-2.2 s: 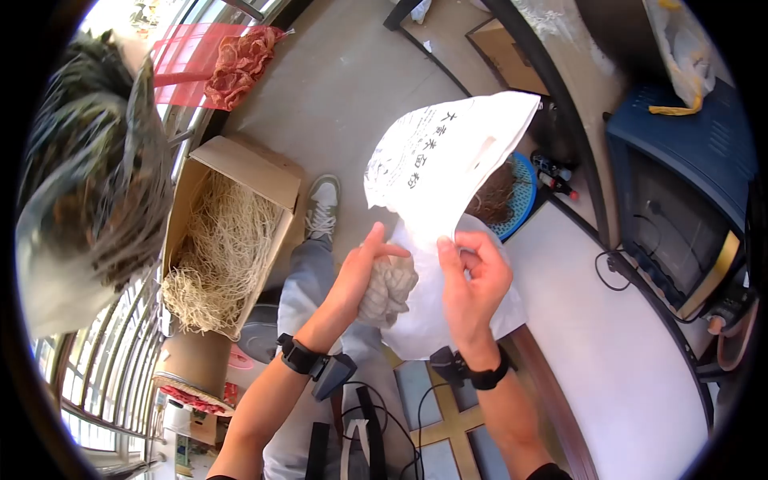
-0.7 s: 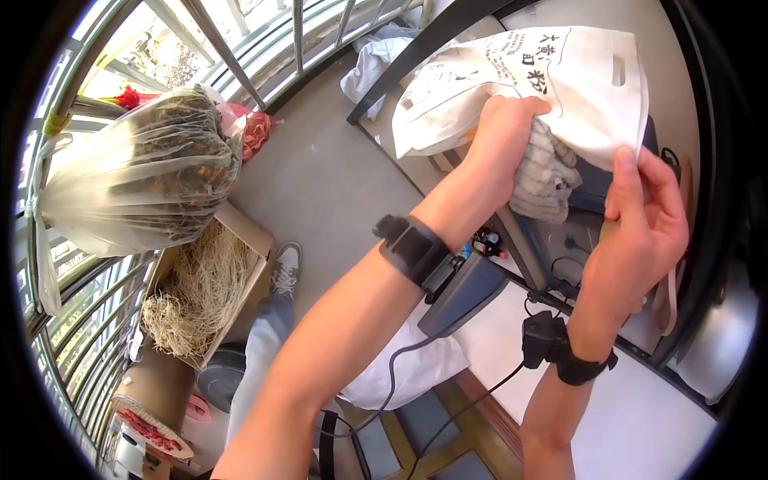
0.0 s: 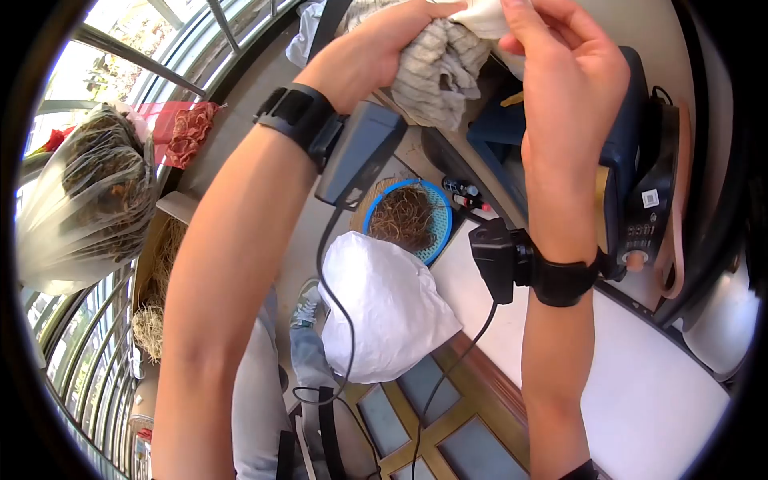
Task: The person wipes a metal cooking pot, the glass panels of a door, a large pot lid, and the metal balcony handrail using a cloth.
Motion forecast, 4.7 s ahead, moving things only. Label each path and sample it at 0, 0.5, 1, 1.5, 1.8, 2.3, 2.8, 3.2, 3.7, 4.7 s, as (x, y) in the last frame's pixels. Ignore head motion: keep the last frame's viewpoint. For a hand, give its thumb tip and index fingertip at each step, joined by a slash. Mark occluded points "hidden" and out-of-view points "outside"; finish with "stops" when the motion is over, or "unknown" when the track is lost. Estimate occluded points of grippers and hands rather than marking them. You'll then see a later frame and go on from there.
white plastic bag with printed characters: (478, 14) (400, 24) stops
grey-white striped cloth: (434, 72) (341, 289) (345, 382) (346, 405) (312, 410) (283, 435) (265, 430) (270, 379) (262, 365) (270, 396)
large dark grey pot lid with knob: (232, 378) (232, 378) (232, 378) (232, 378) (232, 378) (232, 378) (232, 378) (232, 378) (235, 383) (240, 411)
left hand: (458, 0)/(475, 15) (331, 251)/(357, 244) (324, 379)/(341, 357) (344, 427)/(346, 406) (315, 434)/(315, 416) (276, 460)/(272, 440) (249, 448)/(246, 436) (244, 421)/(249, 416) (230, 407)/(237, 398) (239, 436)/(247, 426)
right hand: outside (403, 291)/(418, 256) (364, 418)/(378, 388) (348, 397)/(341, 388) (316, 406)/(308, 394) (286, 427)/(286, 416) (253, 422)/(260, 421) (257, 375)/(260, 360) (247, 365)/(250, 348) (253, 394)/(254, 372)

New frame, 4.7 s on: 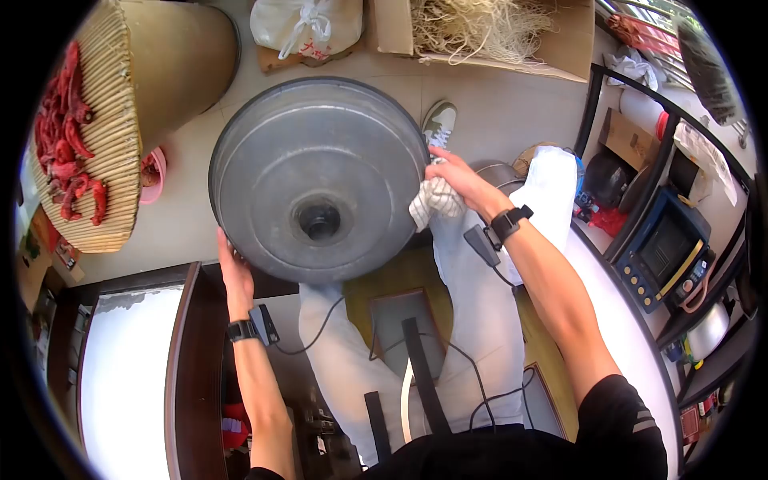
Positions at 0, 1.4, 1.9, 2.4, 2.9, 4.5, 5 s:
grey-white striped cloth: (436, 200) (593, 292) (603, 275) (607, 237) (611, 192) (596, 153) (597, 152)
large dark grey pot lid with knob: (319, 184) (649, 210) (655, 197) (655, 173) (633, 133) (601, 106) (597, 104)
left hand: (217, 234)/(231, 226) (677, 176)/(661, 149) (683, 168)/(663, 137) (669, 133)/(671, 132) (646, 71)/(620, 55) (615, 37)/(604, 31) (608, 36)/(598, 26)
right hand: (428, 175)/(428, 152) (603, 279)/(595, 262) (609, 266)/(608, 258) (611, 230)/(610, 227) (614, 187)/(615, 189) (602, 147)/(602, 149) (602, 146)/(602, 147)

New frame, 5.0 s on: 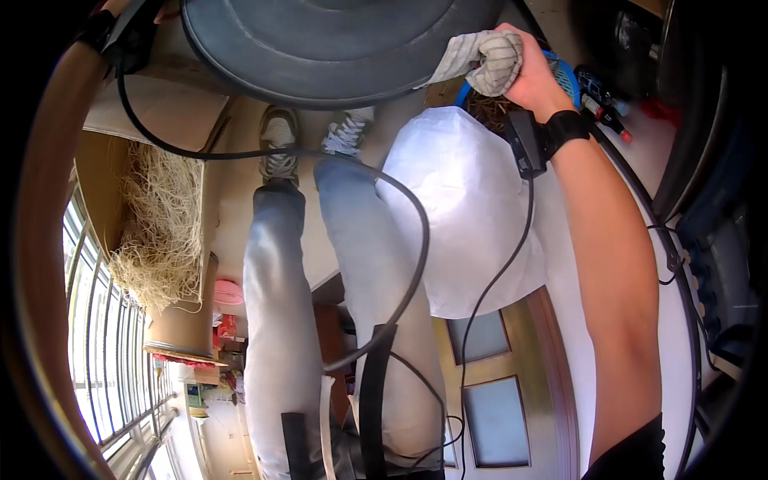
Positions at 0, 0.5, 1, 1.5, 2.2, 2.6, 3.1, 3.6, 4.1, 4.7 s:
grey-white striped cloth: (487, 60) (462, 83) (391, 439) outside outside outside outside outside outside (280, 467)
large dark grey pot lid with knob: (340, 18) (347, 44) (282, 34) (282, 34) (282, 34) (282, 34) (282, 34) (282, 34) hidden hidden
left hand: outside (229, 10)/outside (357, 437)/(346, 419) outside outside outside outside outside outside (284, 470)/(289, 472)
right hand: (494, 28)/(493, 35) (480, 56)/(508, 51) (394, 450)/(368, 433) outside outside outside outside outside outside (275, 465)/(270, 464)

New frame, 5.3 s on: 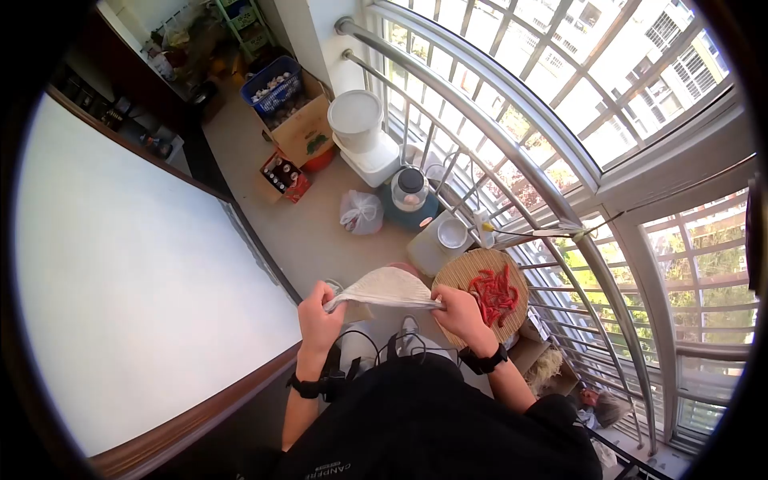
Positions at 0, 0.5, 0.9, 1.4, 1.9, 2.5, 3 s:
grey-white striped cloth: (384, 289) (287, 213) (222, 175) (266, 115) (326, 82) (359, 27) (367, 31)
left hand: (343, 298)/(328, 301) (249, 212)/(236, 213) (204, 185)/(193, 191) (232, 126)/(237, 126) (299, 82)/(312, 91) (360, 29)/(365, 24) (371, 34)/(371, 31)
right hand: (434, 310)/(435, 298) (336, 231)/(341, 224) (261, 180)/(267, 173) (299, 111)/(298, 101) (353, 81)/(359, 77) (365, 38)/(383, 26) (373, 47)/(384, 38)

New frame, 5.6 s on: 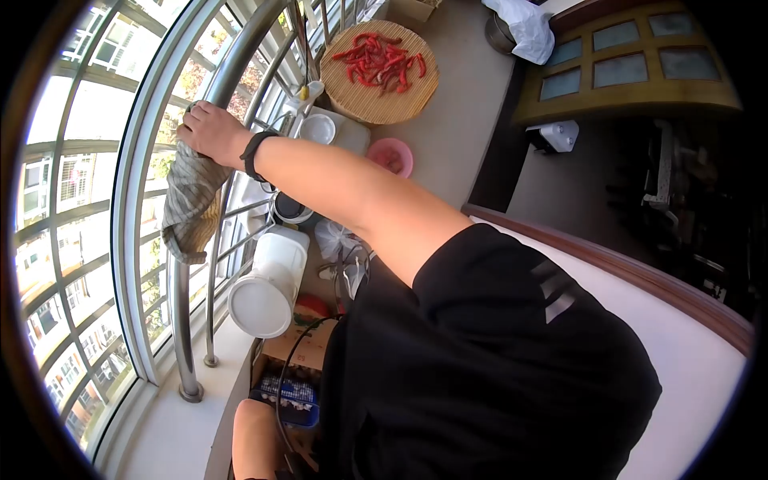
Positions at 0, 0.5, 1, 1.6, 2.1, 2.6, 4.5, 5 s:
grey-white striped cloth: hidden hidden hidden (188, 180) (175, 279) (188, 361) hidden hidden

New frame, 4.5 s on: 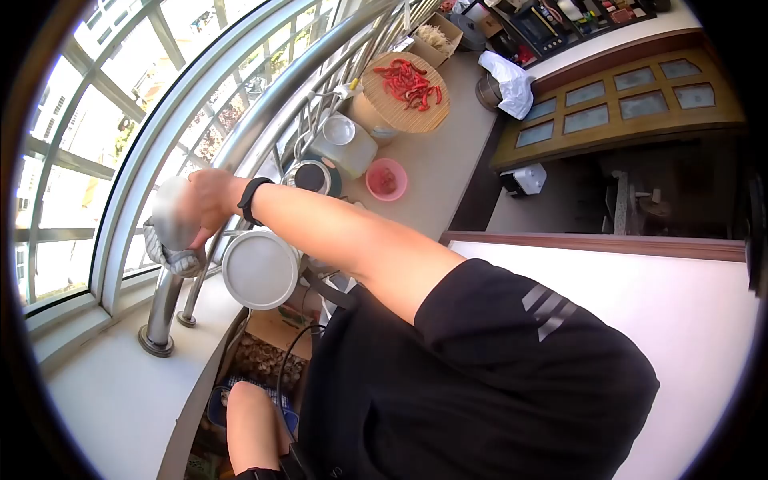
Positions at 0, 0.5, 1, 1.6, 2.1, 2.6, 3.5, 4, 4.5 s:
grey-white striped cloth: hidden hidden (174, 244) (182, 235) (198, 186) (285, 68) (309, 36) (281, 50) hidden

